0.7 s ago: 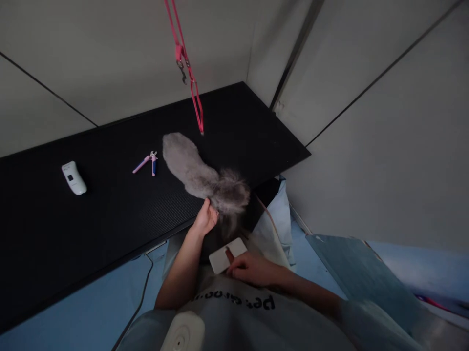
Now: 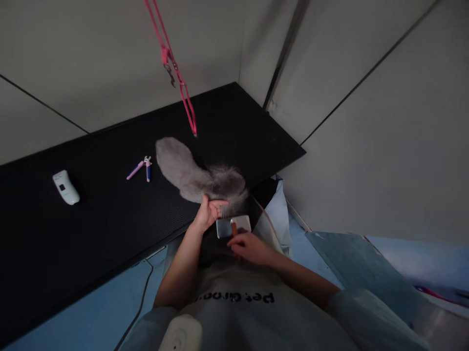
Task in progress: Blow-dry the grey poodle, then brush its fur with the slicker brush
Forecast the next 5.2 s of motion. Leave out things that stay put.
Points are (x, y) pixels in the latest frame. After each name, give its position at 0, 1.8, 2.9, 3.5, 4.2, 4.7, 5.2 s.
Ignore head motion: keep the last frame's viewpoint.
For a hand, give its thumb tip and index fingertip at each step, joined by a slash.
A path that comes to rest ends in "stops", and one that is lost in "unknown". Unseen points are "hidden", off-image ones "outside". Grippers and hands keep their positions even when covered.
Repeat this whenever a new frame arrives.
slicker brush with orange-brown handle: (234, 230) (227, 241) (206, 252) (185, 224) (161, 213) (164, 204) (174, 219)
grey poodle: (198, 179) hidden (169, 185) (165, 182) (164, 176) stops
right hand: (232, 249)/(225, 251) (234, 249)/(223, 252) (229, 280)/(215, 265) (187, 220)/(188, 221) (175, 197)/(178, 198) (175, 197)/(178, 198) (184, 220)/(184, 228)

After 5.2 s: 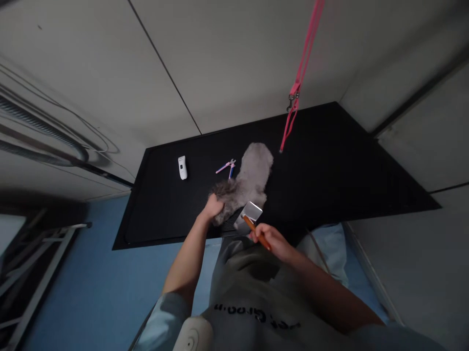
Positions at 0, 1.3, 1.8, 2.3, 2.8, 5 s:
slicker brush with orange-brown handle: (251, 223) (233, 227) (231, 232) (231, 233) (233, 222) (244, 192)
grey poodle: (247, 183) (247, 186) (247, 187) (247, 188) (246, 183) (236, 179)
right hand: (262, 229)/(255, 235) (232, 242)/(230, 242) (233, 241)/(230, 242) (232, 244)/(230, 245) (235, 246)/(233, 248) (256, 186)/(257, 187)

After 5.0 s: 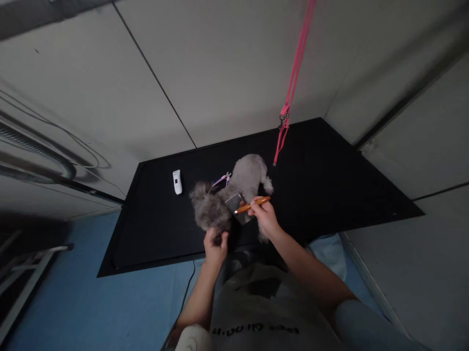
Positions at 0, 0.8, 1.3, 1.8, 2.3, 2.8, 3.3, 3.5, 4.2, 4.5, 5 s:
slicker brush with orange-brown handle: (243, 208) (265, 208) (275, 231) (285, 233) (273, 228) (254, 218) (265, 219) (259, 232) (297, 228) (294, 218) (270, 206)
grey poodle: (233, 193) (245, 184) (243, 202) (248, 210) (246, 210) (242, 206) (242, 203) (239, 206) (252, 211) (251, 213) (241, 211)
left hand: (225, 231)/(222, 232) (244, 201)/(244, 197) (246, 232)/(245, 224) (252, 237)/(250, 225) (247, 239)/(247, 227) (252, 248)/(245, 228) (248, 252)/(247, 256) (242, 260)/(241, 264) (273, 225)/(266, 227) (253, 210)/(248, 216) (231, 211)/(232, 214)
right hand: (254, 201)/(255, 202) (273, 197)/(274, 202) (289, 222)/(288, 228) (287, 224)/(288, 228) (278, 217)/(279, 220) (252, 207)/(253, 203) (263, 205)/(264, 203) (253, 212)/(253, 209) (310, 219)/(310, 220) (301, 216)/(300, 216) (279, 206)/(277, 205)

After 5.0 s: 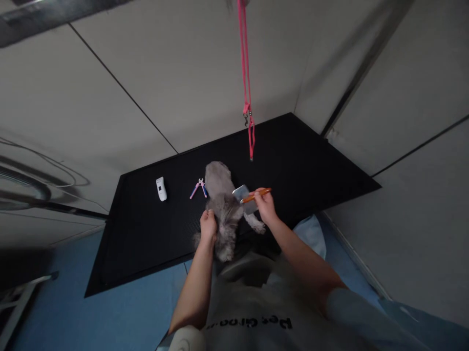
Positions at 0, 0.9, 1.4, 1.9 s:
slicker brush with orange-brown handle: (248, 198) (246, 194) (233, 215) (232, 207)
right hand: (254, 196)/(255, 196) (251, 192)/(252, 192) (242, 198)/(242, 196) (239, 192)/(240, 190)

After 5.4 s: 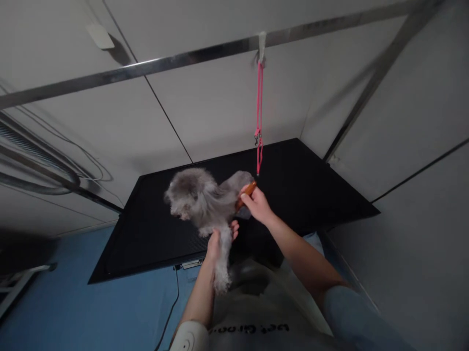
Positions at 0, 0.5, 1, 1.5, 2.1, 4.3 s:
slicker brush with orange-brown handle: (240, 202) (242, 225) (242, 251) (250, 269) (265, 254) (241, 241)
grey poodle: (213, 202) (213, 203) (218, 192) (235, 187) (250, 187) hidden
left hand: (220, 225)/(230, 227) (212, 222)/(229, 220) (227, 218)/(245, 219) (245, 207)/(253, 221) (270, 213)/(268, 217) unknown
right hand: (238, 204)/(238, 203) (246, 224)/(245, 223) (253, 234)/(252, 235) (260, 246)/(260, 244) (271, 245)/(273, 243) (253, 232)/(253, 231)

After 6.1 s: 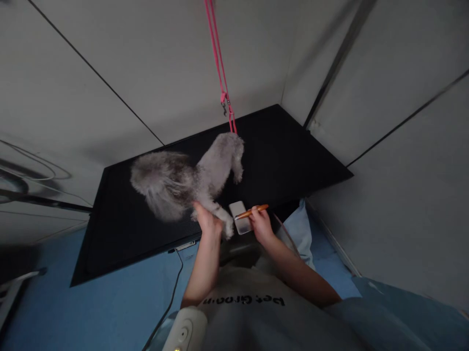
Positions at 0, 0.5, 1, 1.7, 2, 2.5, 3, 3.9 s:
slicker brush with orange-brown handle: (244, 215) (239, 228) (230, 218) (242, 221) (239, 225) (245, 220) (244, 273) (245, 233)
grey poodle: (194, 182) (196, 183) (197, 184) (193, 184) (195, 183) (199, 186) (212, 186) (228, 161)
right hand: (254, 208)/(255, 211) (256, 213)/(256, 216) (246, 198)/(246, 198) (245, 217)/(245, 214) (242, 224)/(242, 222) (253, 217)/(254, 214) (238, 251)/(243, 259) (259, 231)/(261, 222)

